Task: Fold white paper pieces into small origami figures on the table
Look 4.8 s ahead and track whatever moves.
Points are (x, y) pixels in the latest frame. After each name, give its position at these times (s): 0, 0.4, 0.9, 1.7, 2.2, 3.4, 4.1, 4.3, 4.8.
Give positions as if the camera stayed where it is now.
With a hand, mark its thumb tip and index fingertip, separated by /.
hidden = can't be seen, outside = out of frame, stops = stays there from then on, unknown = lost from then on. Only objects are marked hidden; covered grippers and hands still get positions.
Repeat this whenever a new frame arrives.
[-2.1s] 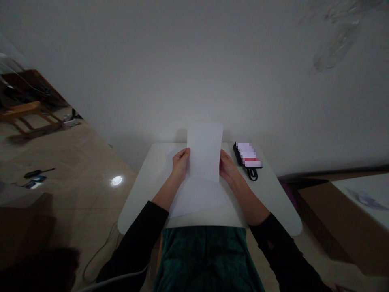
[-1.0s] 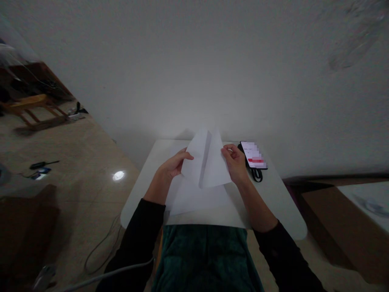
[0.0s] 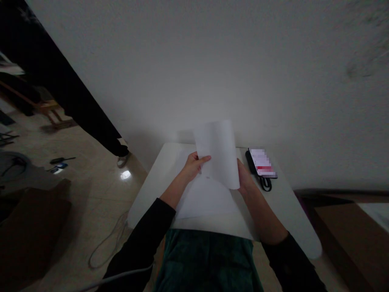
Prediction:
left hand: (211, 158)/(210, 154) (209, 156)/(206, 150) (209, 154)/(205, 147) (212, 164)/(216, 162) (200, 156)/(204, 155) (206, 160)/(209, 160) (182, 149)/(183, 148) (203, 159)/(206, 150) (212, 164)/(215, 165)
right hand: (234, 154)/(225, 159) (233, 153)/(230, 152) (237, 153)/(231, 156) (221, 163)/(215, 160) (225, 160)/(221, 157) (225, 161)/(225, 161) (243, 153)/(242, 153) (229, 159)/(227, 159) (217, 164)/(214, 162)

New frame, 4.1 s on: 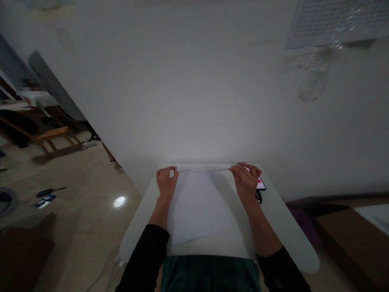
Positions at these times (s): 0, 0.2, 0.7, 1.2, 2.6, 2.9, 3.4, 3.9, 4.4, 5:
white paper sheet: (204, 169) (207, 172) (207, 175) (208, 173) (200, 175) (201, 178) (211, 171) (195, 193) (202, 191) (200, 204)
left hand: (176, 170)/(177, 168) (196, 178)/(197, 169) (205, 182)/(208, 182) (197, 177)/(202, 176) (186, 169)/(188, 168) (189, 170)/(191, 170) (199, 173)/(202, 172) unknown
right hand: (230, 170)/(230, 169) (220, 176)/(217, 176) (209, 181)/(206, 180) (218, 176)/(217, 177) (215, 174)/(211, 176) (214, 176)/(211, 178) (215, 175)/(214, 174) (204, 185)/(204, 183) (214, 179)/(214, 175) (221, 179)/(221, 180)

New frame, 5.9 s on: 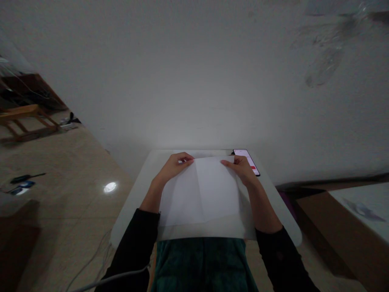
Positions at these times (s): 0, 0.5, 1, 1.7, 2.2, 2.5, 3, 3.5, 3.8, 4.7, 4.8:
white paper sheet: (202, 191) (204, 190) (204, 190) (205, 188) (205, 187) (205, 187) (205, 187) (225, 180) (226, 173) (222, 169) (221, 165)
white paper half-sheet: hidden hidden hidden hidden hidden hidden hidden (188, 175) (192, 167) (190, 161) (187, 155)
left hand: (194, 161)/(195, 162) (195, 161)/(195, 162) (193, 157)/(192, 159) (190, 161)/(191, 163) (189, 160)/(190, 161) (190, 160)/(190, 162) (189, 159)/(190, 160) (185, 160)/(184, 159) (188, 156)/(188, 158) (184, 152)/(183, 152) (182, 150)/(180, 150)
right hand: (222, 162)/(222, 163) (226, 158)/(226, 162) (225, 159)/(225, 161) (228, 157)/(228, 160) (228, 156)/(227, 159) (228, 156)/(227, 158) (227, 156)/(228, 162) (233, 152)/(233, 157) (241, 149)/(241, 157) (245, 148)/(245, 155) (246, 148)/(245, 153)

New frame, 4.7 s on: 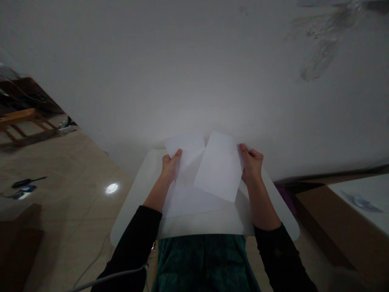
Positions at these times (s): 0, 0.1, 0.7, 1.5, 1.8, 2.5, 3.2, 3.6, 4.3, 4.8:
white paper sheet: (219, 166) (218, 162) (218, 152) (211, 151) (219, 146) (223, 144) (227, 144) (230, 142) stops
white paper half-sheet: (187, 160) (184, 154) (186, 143) (175, 143) (178, 144) (174, 143) (186, 148) (184, 145) stops
left hand: (181, 151)/(180, 151) (178, 149)/(177, 150) (189, 155)/(189, 155) (175, 149)/(176, 152) (174, 149)/(174, 154) (171, 148)/(172, 150) (180, 151)/(179, 153) stops
right hand: (241, 145)/(241, 152) (242, 145)/(241, 150) (235, 148)/(237, 153) (223, 153)/(224, 154) (228, 151)/(231, 155) (231, 150)/(233, 152) (240, 146)/(241, 155) (242, 146)/(241, 154) (244, 146)/(242, 151) (244, 146)/(243, 150)

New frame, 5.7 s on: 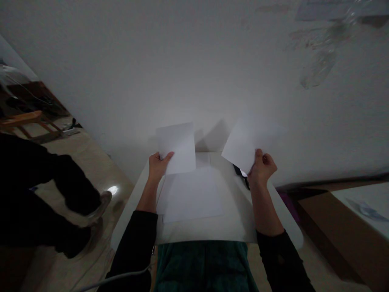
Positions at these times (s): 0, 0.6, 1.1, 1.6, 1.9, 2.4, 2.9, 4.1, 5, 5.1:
white paper sheet: (247, 144) (214, 155) (205, 161) (199, 156) (200, 157) (200, 156) (205, 153) (208, 162) (206, 165) (206, 165)
white paper half-sheet: (177, 148) (169, 173) stops
left hand: (173, 154)/(171, 156) (172, 153)/(174, 153) (190, 159)/(188, 160) (184, 157)/(182, 158) (185, 158)/(183, 159) (185, 157)/(183, 158) (190, 164)/(189, 163) (200, 163)/(201, 164) stops
right hand: (260, 149)/(260, 161) (226, 156)/(226, 158) (219, 160)/(218, 162) (217, 165)/(223, 145) (219, 168)/(216, 157) (217, 169)/(215, 165) (220, 163)/(220, 164) (207, 168)/(208, 164) (207, 168)/(207, 164) (204, 169)/(205, 166)

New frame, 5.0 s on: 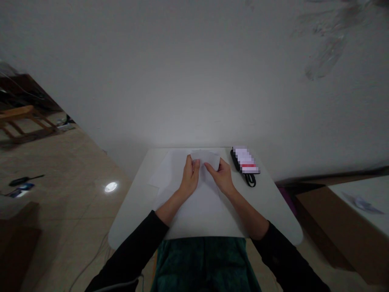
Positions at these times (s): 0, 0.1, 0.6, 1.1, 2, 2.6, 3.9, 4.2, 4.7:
left hand: (200, 161)/(200, 158) (200, 161)/(200, 157) (200, 160)/(200, 155) (201, 162)/(201, 158) (196, 163)/(196, 170) (199, 166)/(199, 168) (197, 165)/(195, 171) stops
right hand: (206, 164)/(206, 160) (204, 165)/(204, 162) (201, 166)/(202, 163) (201, 167)/(201, 165) (201, 168)/(203, 165) (201, 167)/(203, 165) (215, 158)/(214, 160) (214, 159)/(214, 163) (210, 165)/(209, 169)

